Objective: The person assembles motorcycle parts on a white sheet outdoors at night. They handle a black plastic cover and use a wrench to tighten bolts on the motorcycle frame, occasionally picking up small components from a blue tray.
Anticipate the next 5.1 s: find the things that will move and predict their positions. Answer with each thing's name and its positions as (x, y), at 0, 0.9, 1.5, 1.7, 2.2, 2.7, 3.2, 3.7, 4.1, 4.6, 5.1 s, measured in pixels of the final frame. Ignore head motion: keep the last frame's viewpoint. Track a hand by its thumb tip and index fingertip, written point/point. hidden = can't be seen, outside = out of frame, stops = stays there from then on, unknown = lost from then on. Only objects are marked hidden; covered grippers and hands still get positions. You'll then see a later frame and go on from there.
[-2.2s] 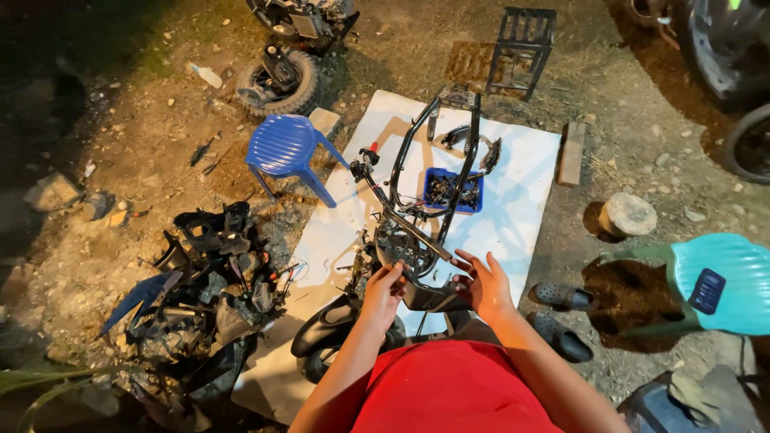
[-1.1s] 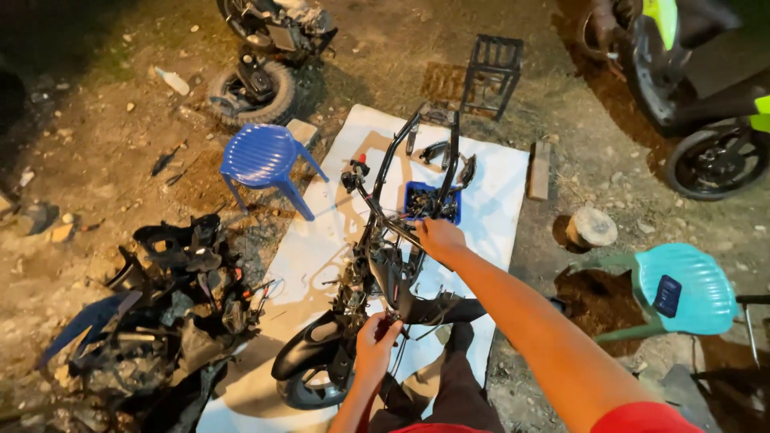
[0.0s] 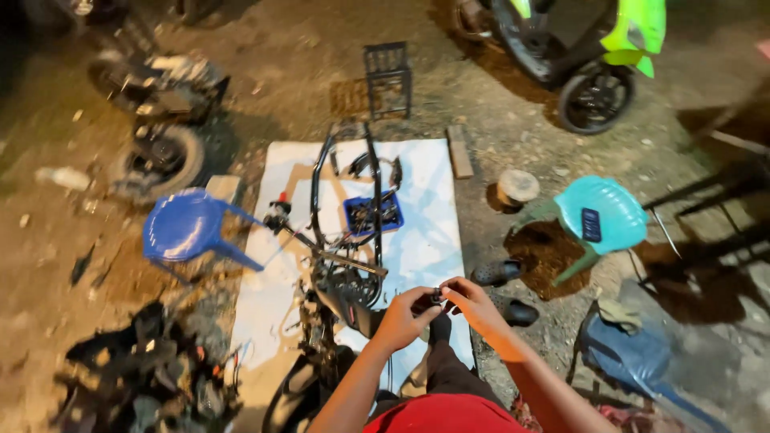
small black throttle housing: (434, 297) (472, 301) (466, 302) (463, 304) (456, 301) (454, 298) (453, 295) (452, 297) (455, 297) (457, 294) (464, 296)
thin black control cable: hidden hidden (412, 342) (413, 350) (406, 364) (409, 362) (410, 362) (409, 360) (412, 358) (413, 351) hidden
left hand: (437, 308)/(437, 293) (474, 311)/(479, 301) (466, 311)/(467, 300) (460, 312)/(463, 303) (454, 308)/(457, 300) (453, 308)/(459, 298) (457, 304)/(453, 297) (450, 304)/(455, 297) (451, 304)/(454, 298) (464, 304)/(460, 296) (471, 300)/(469, 298)
right hand: (447, 287)/(440, 289) (480, 298)/(481, 303) (478, 294)/(480, 300) (474, 294)/(478, 297) (468, 286)/(474, 284) (466, 290)/(467, 284) (464, 284)/(467, 279) (466, 278)/(466, 279) (467, 281)/(468, 282) (465, 284)/(468, 282) (478, 287)/(477, 291)

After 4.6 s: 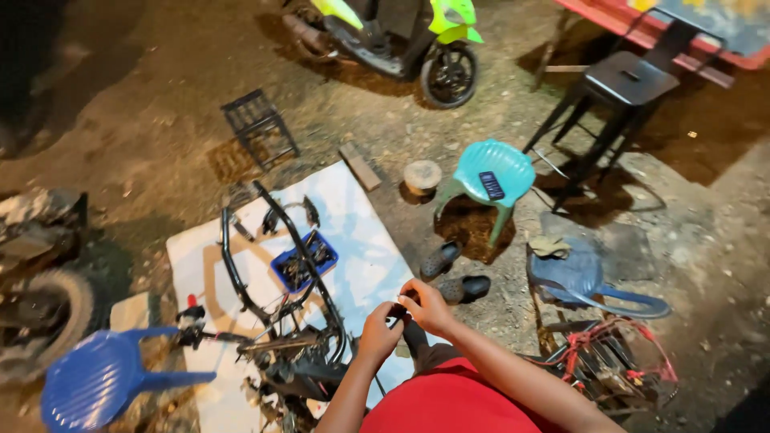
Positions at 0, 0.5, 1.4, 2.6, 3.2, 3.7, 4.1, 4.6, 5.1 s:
small black throttle housing: (398, 310) (408, 308) (418, 319) (351, 294) (289, 325) (305, 357) (332, 327) hidden hidden
thin black control cable: (380, 385) hidden hidden hidden (336, 425) (331, 397) (327, 378) (348, 411) (351, 428)
left hand: (408, 318)/(402, 311) (414, 309)/(412, 307) (411, 320)/(409, 320) (353, 301)/(349, 293) (290, 330)/(293, 314) (325, 358)/(300, 348) (340, 392)/(328, 384) (350, 425)/(348, 423) outside
right hand: (402, 297)/(404, 294) (417, 293)/(418, 296) (417, 305)/(414, 309) (346, 271)/(347, 278) (287, 306)/(289, 314) (294, 350)/(299, 351) (329, 312)/(327, 317) (377, 287)/(384, 299) (345, 368)/(340, 343)

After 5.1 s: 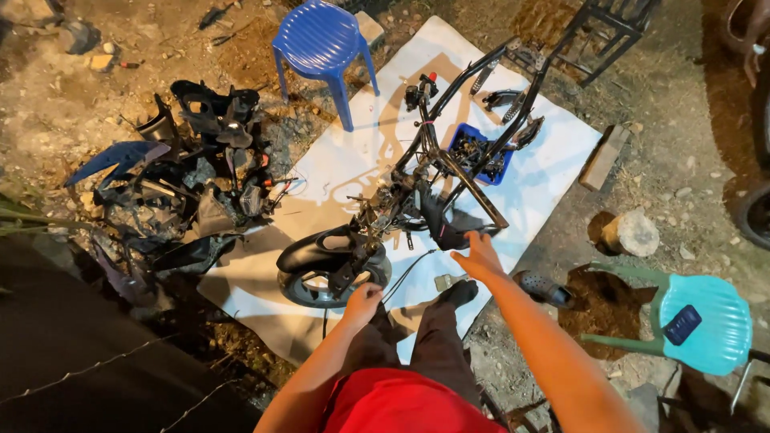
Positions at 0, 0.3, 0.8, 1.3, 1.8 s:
thin black control cable: (399, 280) (399, 278) (409, 275) (417, 284) (423, 283)
left hand: (381, 293)/(380, 290) (353, 317)/(352, 315) (366, 321)/(365, 320) (382, 328)/(380, 327) (407, 324)/(406, 324)
right hand: (453, 254)/(468, 237) (450, 248)/(465, 238) (509, 242)/(504, 247) (537, 258)/(529, 262) (546, 261)/(539, 265)

